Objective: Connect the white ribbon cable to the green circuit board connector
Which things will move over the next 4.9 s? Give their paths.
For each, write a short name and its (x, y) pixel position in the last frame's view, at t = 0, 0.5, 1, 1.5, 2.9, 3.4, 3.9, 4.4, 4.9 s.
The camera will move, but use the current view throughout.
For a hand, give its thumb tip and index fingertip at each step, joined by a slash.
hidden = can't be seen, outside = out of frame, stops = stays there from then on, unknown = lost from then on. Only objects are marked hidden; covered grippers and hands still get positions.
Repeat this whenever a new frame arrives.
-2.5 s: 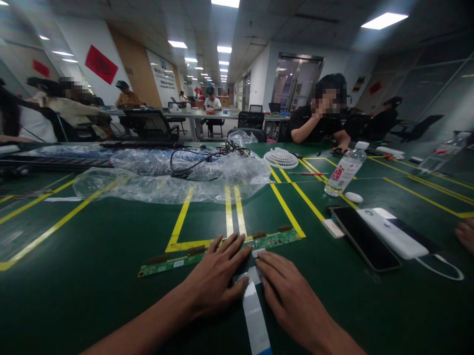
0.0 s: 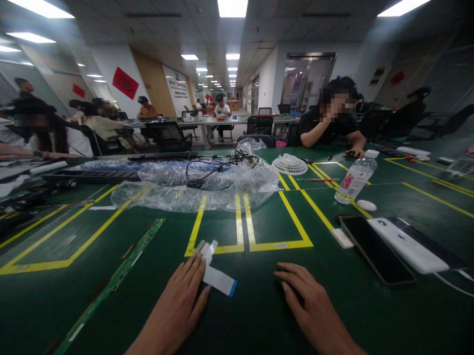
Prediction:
long green circuit board: (114, 282) (114, 282) (112, 284) (140, 281) (228, 260) stops
white ribbon cable with blue tip: (215, 276) (256, 317) (260, 309) (261, 311) (256, 315) stops
left hand: (208, 288)/(207, 260) (234, 314)/(261, 283) (154, 264)/(144, 252) (183, 271)/(172, 251) (244, 290)/(258, 261) (244, 285)/(260, 259) (243, 285)/(260, 259) (243, 287)/(261, 260) (242, 289)/(260, 259)
right hand: (284, 284)/(273, 274) (265, 307)/(250, 276) (275, 302)/(261, 272) (275, 302)/(261, 273) (273, 305)/(257, 276) (272, 304)/(256, 275) (268, 301)/(257, 274) (272, 305)/(256, 275) (268, 301)/(256, 273)

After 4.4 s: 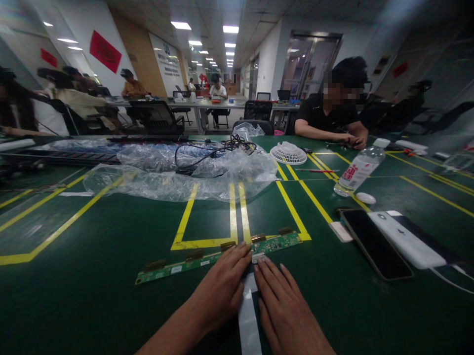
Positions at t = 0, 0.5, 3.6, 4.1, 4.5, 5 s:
long green circuit board: (219, 257) (219, 258) (240, 282) (236, 281) (236, 276) (236, 276)
white ribbon cable with blue tip: (248, 312) (249, 310) (248, 329) (248, 322) (246, 317) (245, 316)
left hand: (236, 283)/(256, 254) (234, 285)/(255, 253) (249, 344)/(268, 307) (224, 272)/(233, 256) (229, 273)/(237, 254) (230, 274)/(236, 254)
right hand: (267, 301)/(251, 270) (262, 298)/(250, 269) (270, 291)/(258, 268) (275, 285)/(261, 264) (273, 269)/(261, 255) (271, 270)/(260, 255)

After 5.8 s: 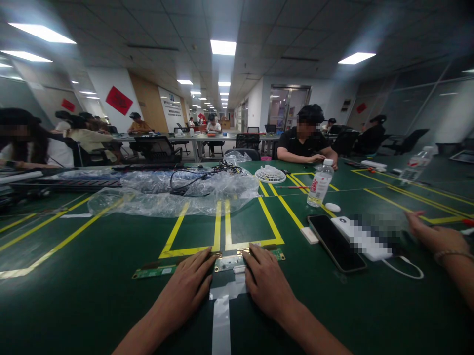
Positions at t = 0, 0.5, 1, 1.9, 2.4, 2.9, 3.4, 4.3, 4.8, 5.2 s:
long green circuit board: (210, 264) (210, 264) (202, 268) (79, 304) (58, 317) (63, 309) (63, 309) (105, 294) (180, 284) (180, 285)
white ribbon cable with blue tip: (222, 310) (221, 312) (217, 317) (130, 299) (135, 287) (149, 302) (220, 311) (228, 307) (221, 321) (216, 324)
left hand: (210, 276)/(217, 256) (210, 276)/(214, 253) (208, 284)/(223, 264) (113, 295)/(101, 280) (116, 282)/(97, 270) (147, 292)/(149, 267) (222, 293)/(232, 268) (151, 274)/(144, 262) (216, 296)/(217, 266) (214, 301)/(219, 269)
right hand: (248, 269)/(241, 252) (248, 269)/(241, 251) (251, 269)/(242, 261) (248, 273)/(240, 271) (248, 274)/(240, 271) (247, 275)/(239, 273) (239, 291)/(228, 272) (236, 294)/(229, 273) (227, 309)/(216, 284) (223, 315)/(214, 285)

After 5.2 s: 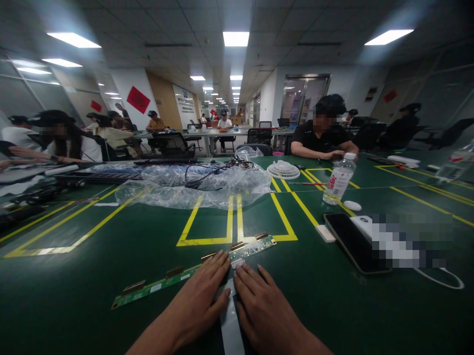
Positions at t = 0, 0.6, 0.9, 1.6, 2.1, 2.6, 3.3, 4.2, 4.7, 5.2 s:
long green circuit board: (198, 271) (199, 271) (199, 271) (199, 270) (201, 271) (201, 271) hidden (193, 276) (66, 294) (62, 294)
white ribbon cable with blue tip: (230, 312) (227, 314) (226, 314) (228, 315) (228, 318) (225, 319) (228, 317) (230, 315) (110, 293) (134, 292)
right hand: (237, 304)/(228, 275) (234, 307)/(228, 275) (236, 309)/(228, 275) (235, 307)/(230, 274) (237, 306)/(230, 272) (233, 312)/(230, 275) (234, 303)/(229, 271) (247, 286)/(237, 265) (248, 290)/(239, 272) (248, 290)/(239, 273)

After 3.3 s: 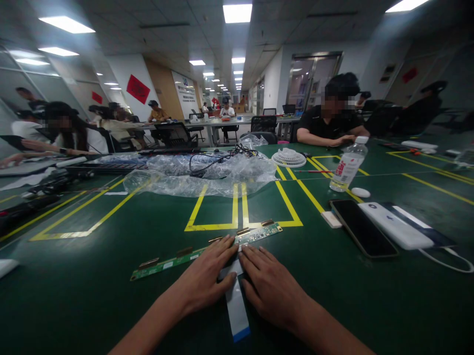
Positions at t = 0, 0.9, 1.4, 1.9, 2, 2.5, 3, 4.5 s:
long green circuit board: hidden (201, 255) (87, 272) (83, 271) (81, 271) (81, 271) (81, 271) (89, 290)
white ribbon cable with blue tip: (236, 294) (237, 292) (126, 272) (148, 272) (154, 271) (242, 286) stops
right hand: (241, 282)/(236, 254) (253, 267)/(243, 248) (254, 271)/(245, 255) (254, 271)/(246, 256) (254, 271)/(245, 256) (256, 266)/(247, 244) (246, 282)/(240, 255) (250, 284)/(243, 257)

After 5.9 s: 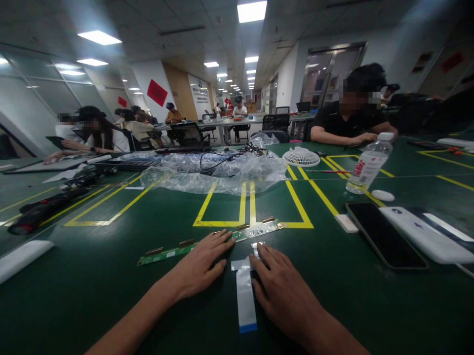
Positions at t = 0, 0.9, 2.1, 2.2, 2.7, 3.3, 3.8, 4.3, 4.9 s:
long green circuit board: (212, 245) (218, 247) (221, 248) (221, 247) (202, 250) (118, 259) stops
white ribbon cable with blue tip: (245, 288) (239, 286) (245, 289) (245, 289) (241, 274) (175, 232) (187, 237) (239, 282) (242, 286)
left hand: (226, 261)/(238, 240) (241, 268)/(250, 242) (239, 274)/(249, 242) (240, 271)/(249, 242) (234, 259)/(237, 236) (169, 231)/(152, 224) (186, 236)/(184, 223) (238, 279)/(248, 248) (203, 239)/(200, 220)
right hand: (255, 280)/(248, 255) (250, 282)/(243, 254) (253, 277)/(245, 259) (253, 276)/(244, 258) (262, 263)/(253, 247) (267, 263)/(256, 250) (266, 265)/(255, 252) (258, 277)/(245, 254) (254, 282)/(247, 254)

